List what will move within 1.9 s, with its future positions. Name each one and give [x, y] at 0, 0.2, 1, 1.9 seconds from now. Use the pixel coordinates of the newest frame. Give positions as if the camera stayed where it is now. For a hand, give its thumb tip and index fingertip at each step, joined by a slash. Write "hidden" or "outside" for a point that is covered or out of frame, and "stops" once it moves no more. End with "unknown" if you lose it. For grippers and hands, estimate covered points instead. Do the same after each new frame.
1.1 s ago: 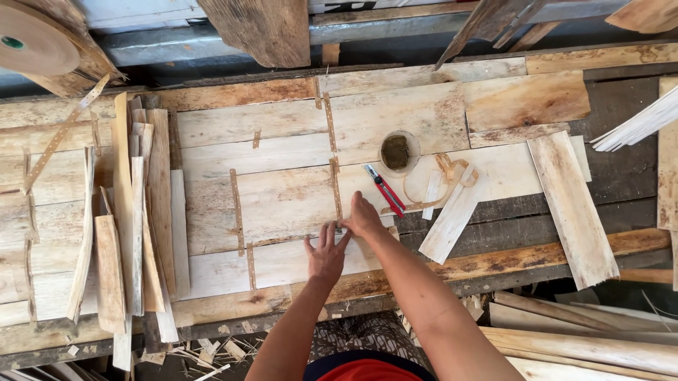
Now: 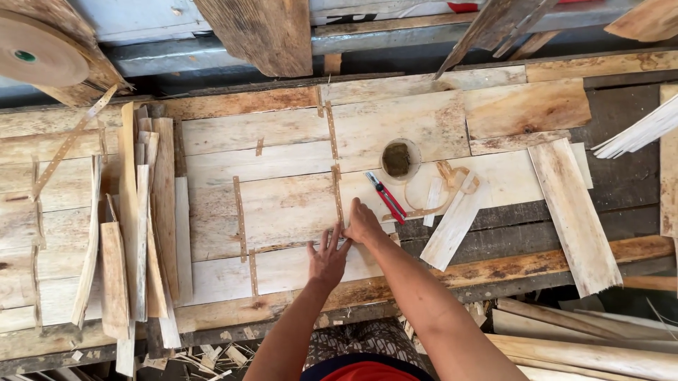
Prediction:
left hand: [340, 256]/[351, 235] [340, 255]/[349, 233] [340, 228]/[333, 223] [348, 214]/[334, 215]
right hand: [340, 233]/[356, 205] [347, 230]/[353, 209] [350, 215]/[361, 208] [347, 229]/[361, 208]

